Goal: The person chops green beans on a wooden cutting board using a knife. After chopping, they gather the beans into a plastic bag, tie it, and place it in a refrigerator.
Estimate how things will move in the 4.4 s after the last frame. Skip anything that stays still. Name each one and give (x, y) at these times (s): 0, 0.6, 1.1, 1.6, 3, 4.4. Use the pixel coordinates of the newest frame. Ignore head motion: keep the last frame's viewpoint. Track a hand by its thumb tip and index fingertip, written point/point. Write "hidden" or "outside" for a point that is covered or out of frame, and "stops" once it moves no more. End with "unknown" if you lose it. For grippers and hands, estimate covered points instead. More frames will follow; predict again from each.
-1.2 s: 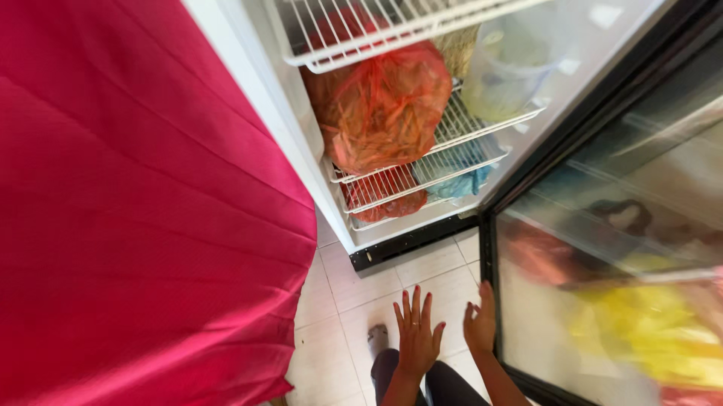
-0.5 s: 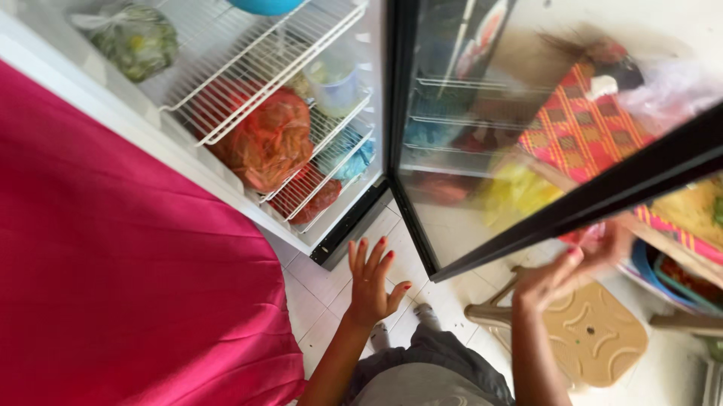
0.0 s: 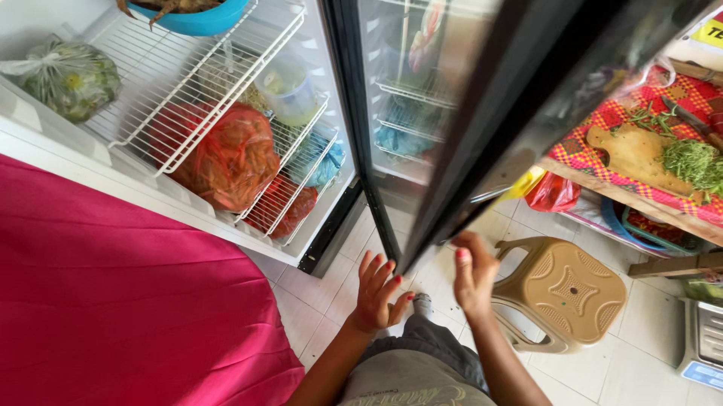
black-framed glass refrigerator door: (452, 113) (223, 138) (250, 149) (299, 191) stops
wooden cutting board: (646, 158) (646, 158) (646, 158) (646, 158) (632, 166) (675, 122)
pile of chopped green beans: (695, 167) (695, 167) (695, 167) (695, 167) (695, 167) (705, 184)
left hand: (411, 293)/(399, 274) (284, 248)/(241, 247) (236, 207)/(182, 205) (395, 166)/(376, 138) (552, 188)/(570, 164) (614, 142)/(594, 149)
right hand: (461, 246)/(455, 238) (411, 259)/(407, 245) (457, 230)/(457, 214) (512, 189)/(521, 173) (614, 212)/(617, 203) (634, 178)/(636, 172)

